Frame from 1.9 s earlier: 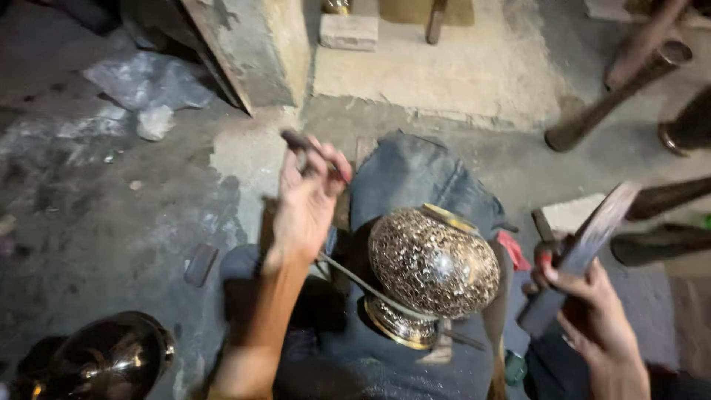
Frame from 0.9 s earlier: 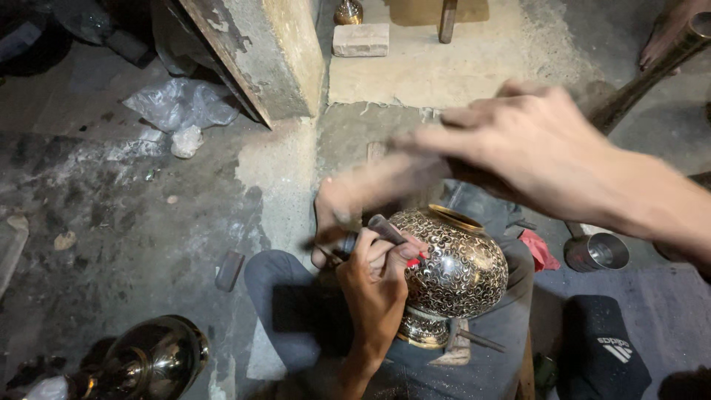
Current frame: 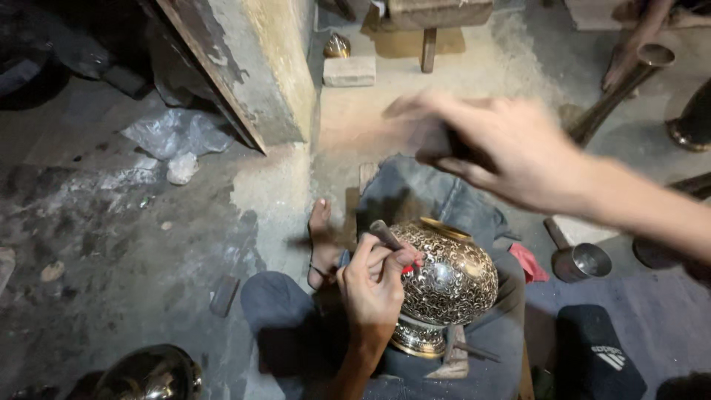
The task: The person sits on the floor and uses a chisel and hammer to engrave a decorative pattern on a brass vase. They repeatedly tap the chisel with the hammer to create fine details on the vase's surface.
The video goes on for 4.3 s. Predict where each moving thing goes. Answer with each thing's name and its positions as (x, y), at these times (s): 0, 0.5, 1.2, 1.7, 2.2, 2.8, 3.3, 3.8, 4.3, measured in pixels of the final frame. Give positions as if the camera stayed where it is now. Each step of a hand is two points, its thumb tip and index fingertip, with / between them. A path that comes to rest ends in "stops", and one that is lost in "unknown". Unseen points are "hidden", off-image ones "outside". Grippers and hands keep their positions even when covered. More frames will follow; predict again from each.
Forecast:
small metal chisel: (392, 241) (390, 241) (390, 239) (390, 245) (390, 251) (389, 251) (392, 241) (394, 231) (401, 228)
wooden stick hammer: (422, 136) (426, 175) (436, 188) (434, 196) (433, 199) (427, 145) (444, 191) (435, 119) (432, 187)
left hand: (406, 248)/(402, 248) (404, 245)/(400, 250) (399, 244)/(399, 248) (401, 251)/(401, 252) (397, 259)/(400, 259) (393, 257)/(397, 256) (397, 246)/(400, 245) (397, 237)/(402, 234) (407, 237)/(410, 233)
right hand: (427, 163)/(403, 110) (471, 180)/(421, 161) (478, 181)/(407, 161) (465, 197)/(392, 171) (456, 202)/(391, 179) (421, 183)/(401, 115) (486, 200)/(432, 167) (440, 169)/(433, 112) (471, 183)/(393, 157)

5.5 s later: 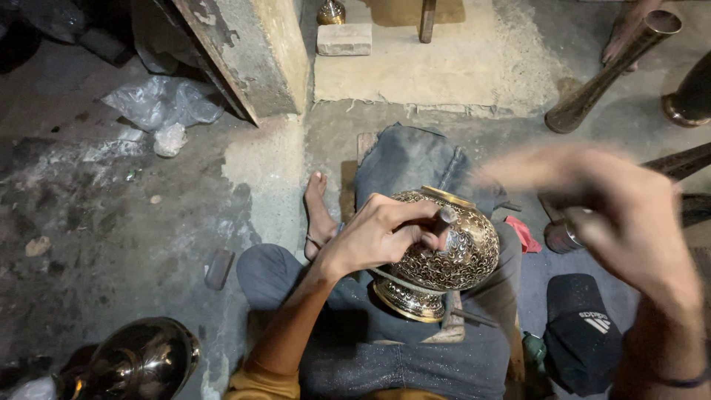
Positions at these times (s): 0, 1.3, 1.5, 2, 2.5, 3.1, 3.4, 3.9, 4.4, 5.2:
small metal chisel: (441, 228) (389, 158) (444, 210) (492, 249) (491, 256) (494, 252) (496, 255) (489, 258) (501, 256) (515, 258)
wooden stick hammer: (544, 178) (613, 245) (591, 273) (613, 230) (628, 169) (536, 223) (598, 224) (550, 238) (560, 239) (576, 238)
left hand: (426, 230)/(442, 220) (399, 156)/(391, 151) (461, 227)/(459, 218) (480, 252)/(499, 235) (483, 264)/(495, 245) (470, 253)/(488, 246) (487, 271)/(495, 248) (477, 255)/(495, 255) (479, 255)/(506, 253) (477, 251)/(517, 247)
right hand: (572, 201)/(574, 169) (576, 243)/(598, 231) (542, 271)/(562, 265) (565, 263)/(578, 250) (601, 252)/(610, 203) (602, 253)/(572, 202) (630, 272)/(650, 190) (620, 282)/(585, 207) (622, 288)/(592, 211) (622, 276)/(607, 210)

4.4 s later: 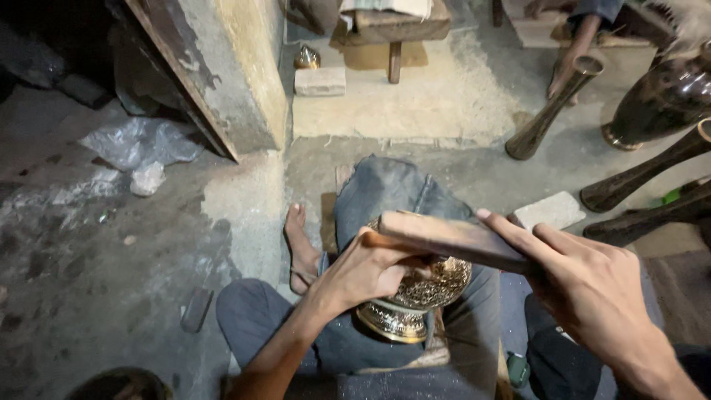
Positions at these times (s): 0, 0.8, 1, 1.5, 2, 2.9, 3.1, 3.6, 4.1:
small metal chisel: (431, 261) (445, 264) (439, 262) (442, 273) (433, 244) (423, 252) (419, 248) (412, 252) (409, 261)
wooden stick hammer: (480, 243) (498, 243) (500, 244) (489, 252) (508, 187) (441, 225) (443, 211) (424, 221) (432, 235)
left hand: (413, 263)/(434, 258) (413, 260)/(446, 253) (419, 263)/(444, 262) (424, 274)/(442, 264) (429, 248)/(437, 244) (418, 252)/(427, 253) (416, 254)/(425, 249) (403, 260)/(413, 253) (394, 264)/(407, 244)
right hand: (536, 284)/(500, 215) (540, 276)/(517, 215) (538, 283)/(523, 221) (547, 288)/(519, 229) (540, 200)/(537, 165) (503, 212)/(462, 189) (497, 227)/(475, 188) (485, 229)/(458, 196) (488, 251)/(451, 206)

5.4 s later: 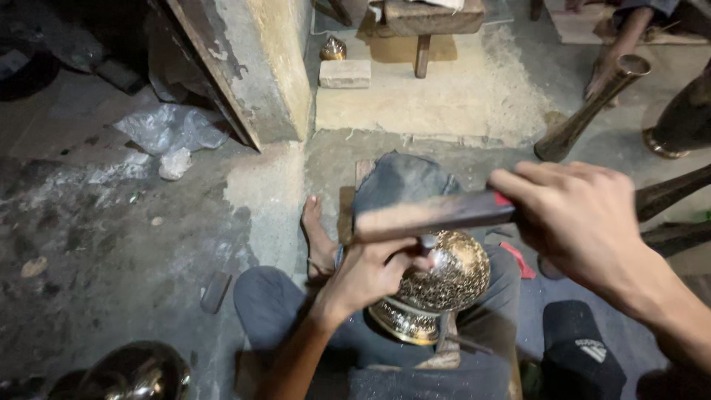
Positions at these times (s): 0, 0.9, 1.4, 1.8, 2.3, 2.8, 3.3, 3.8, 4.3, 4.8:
small metal chisel: (424, 249) (416, 250) (409, 214) (438, 216) (447, 221) (449, 220) (449, 219) (468, 228) (438, 214) (450, 217)
wooden stick hammer: (461, 211) (431, 222) (516, 195) (553, 200) (601, 143) (546, 158) (519, 184) (550, 199) (564, 274) (570, 207)
left hand: (413, 252)/(425, 247) (407, 253)/(423, 242) (408, 216)/(418, 208) (426, 223)/(440, 209) (430, 229)/(448, 211) (429, 228)/(446, 213) (425, 225)/(442, 212) (445, 229)/(467, 215) (439, 220)/(446, 207) (430, 223)/(459, 204)
right hand: (523, 210)/(500, 181) (503, 213)/(467, 181) (492, 223)/(503, 195) (518, 219)/(526, 203) (505, 171)/(519, 154) (522, 195)/(517, 165) (509, 206)/(501, 179) (560, 227)/(546, 184) (531, 272)/(542, 270) (541, 225)/(552, 196)

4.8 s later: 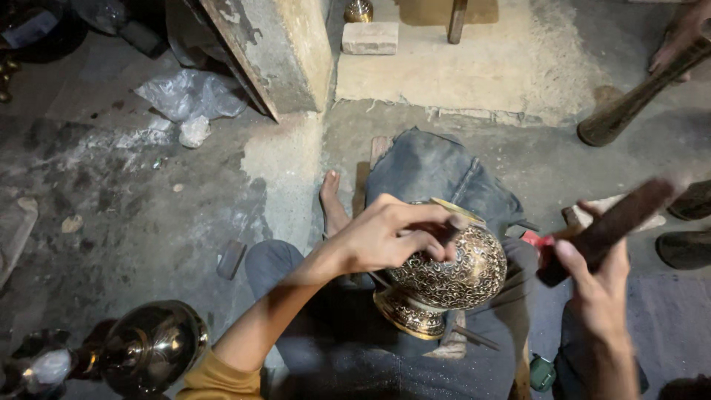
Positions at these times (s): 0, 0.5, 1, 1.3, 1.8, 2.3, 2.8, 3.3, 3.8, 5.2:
small metal chisel: (450, 234) (454, 234) (452, 234) (444, 233) (453, 228) (408, 184) (449, 229) (456, 227) (456, 224) (464, 219)
wooden stick hammer: (609, 229) (630, 174) (603, 166) (511, 206) (588, 194) (611, 256) (640, 226) (533, 174) (507, 181) (509, 190)
left hand: (424, 239)/(462, 220) (423, 235)/(453, 221) (419, 231)/(447, 221) (418, 233)/(438, 238) (431, 232)/(442, 218) (412, 191)/(414, 176) (447, 242)/(458, 226) (443, 237)/(462, 223) (438, 234)/(460, 220) (445, 222)/(464, 225)
right hand: (567, 247)/(586, 212) (558, 209)/(573, 147) (529, 220)/(538, 144) (539, 224)/(536, 178) (551, 232)/(541, 171) (571, 273)/(601, 260) (595, 246)/(610, 234) (553, 214)/(546, 158) (532, 207)/(527, 134) (530, 216)/(526, 155)

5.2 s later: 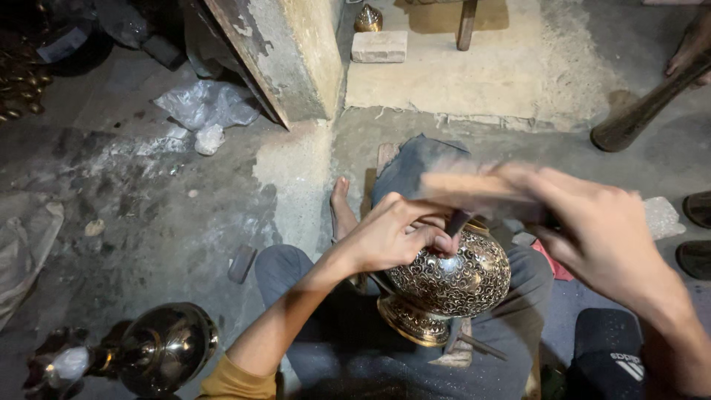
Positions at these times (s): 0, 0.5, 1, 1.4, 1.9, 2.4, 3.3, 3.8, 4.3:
small metal chisel: (455, 226) (467, 234) (470, 236) (469, 235) (474, 234) (481, 234) (485, 233) (489, 238) (399, 165)
wooden stick hammer: (500, 197) (552, 203) (650, 155) (529, 203) (546, 211) (553, 212) (559, 210) (519, 205) (557, 247)
left hand: (436, 229)/(456, 233) (435, 243)/(465, 229) (442, 240)/(470, 229) (446, 242)/(465, 223) (448, 236)/(470, 227) (447, 232)/(489, 222) (459, 237)/(488, 232) (467, 244)/(501, 229) (411, 169)/(402, 164)
right hand: (522, 223)/(516, 162) (549, 232)/(544, 208) (547, 199)/(554, 185) (570, 227)/(558, 186) (582, 216)/(590, 175) (585, 219)/(585, 185) (602, 235)/(592, 182) (562, 216)/(562, 173) (522, 260)/(520, 236)

